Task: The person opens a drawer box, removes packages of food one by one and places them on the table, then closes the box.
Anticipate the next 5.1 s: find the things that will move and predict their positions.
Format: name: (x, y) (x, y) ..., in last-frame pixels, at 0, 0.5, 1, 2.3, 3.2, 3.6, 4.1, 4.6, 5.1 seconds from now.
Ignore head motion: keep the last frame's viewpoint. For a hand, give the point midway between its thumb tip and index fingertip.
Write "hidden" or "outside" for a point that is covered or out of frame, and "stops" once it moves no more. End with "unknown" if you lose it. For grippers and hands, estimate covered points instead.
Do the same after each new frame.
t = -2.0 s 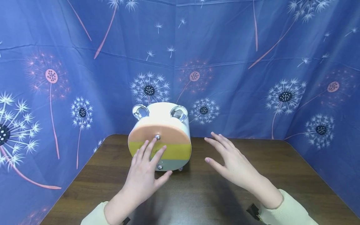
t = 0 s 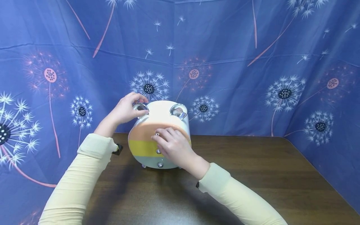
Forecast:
peach top drawer: (150, 133) (150, 133) (150, 133) (151, 132) (151, 132) (152, 132) (152, 134) (153, 135) (156, 137)
left hand: (150, 107) (149, 108) (143, 106) stops
right hand: (158, 140) (157, 143) (155, 142) (158, 139) (157, 141) (157, 141) (157, 141) (156, 145) (154, 150)

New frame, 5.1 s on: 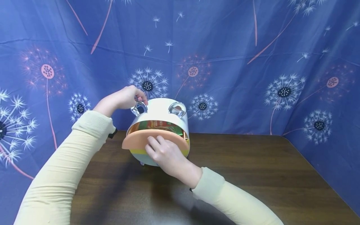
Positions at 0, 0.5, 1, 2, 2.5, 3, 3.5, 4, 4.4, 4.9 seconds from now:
peach top drawer: (153, 135) (155, 137) (155, 138) (153, 143) (154, 144) (153, 146) (150, 147) stops
right hand: (151, 148) (151, 150) (151, 151) (148, 156) (147, 159) (148, 159) (145, 161) (152, 153) (162, 137) (173, 127)

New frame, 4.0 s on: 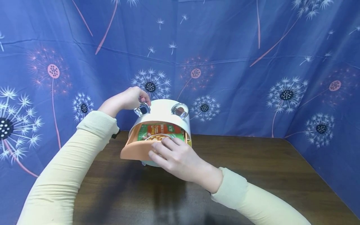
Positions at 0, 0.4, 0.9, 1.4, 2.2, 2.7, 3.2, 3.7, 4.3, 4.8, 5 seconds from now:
green and red food packet: (159, 133) (159, 133) (159, 133) (159, 133) (156, 134) (154, 134) (153, 135) (151, 135) (150, 134) stops
right hand: (155, 153) (165, 137) (176, 127) (175, 138) (170, 146) (168, 148) (165, 145) (164, 143) (164, 135) (165, 131) (165, 131)

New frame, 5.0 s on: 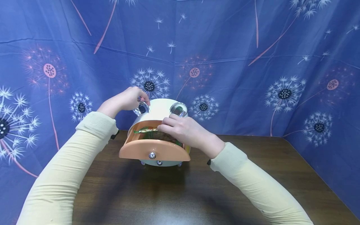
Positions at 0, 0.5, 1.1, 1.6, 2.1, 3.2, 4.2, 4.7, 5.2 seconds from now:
green and red food packet: (151, 131) (150, 130) (149, 128) (147, 127) (152, 121) (182, 108) (204, 105) (210, 108) (214, 112)
right hand: (165, 130) (166, 128) (163, 125) (163, 124) (168, 120) (206, 106) (228, 103) (231, 106) (234, 111)

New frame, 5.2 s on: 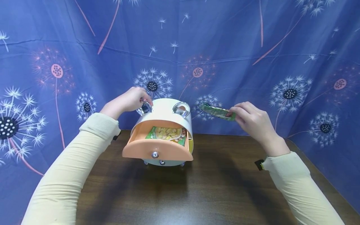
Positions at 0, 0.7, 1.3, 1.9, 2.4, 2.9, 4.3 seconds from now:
green and red food packet: (218, 112) (217, 121) (217, 122) (216, 124) (215, 126) (215, 127) (213, 137)
right hand: (238, 112) (236, 120) (237, 121) (234, 123) (231, 126) (231, 127) (224, 138)

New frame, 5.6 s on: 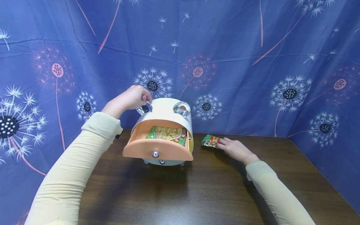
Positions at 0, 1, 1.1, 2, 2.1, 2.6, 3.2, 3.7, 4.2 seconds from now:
right hand: (225, 149) (225, 152) (225, 150) (221, 135) (220, 134) (215, 129) (205, 127) (193, 131) (183, 141)

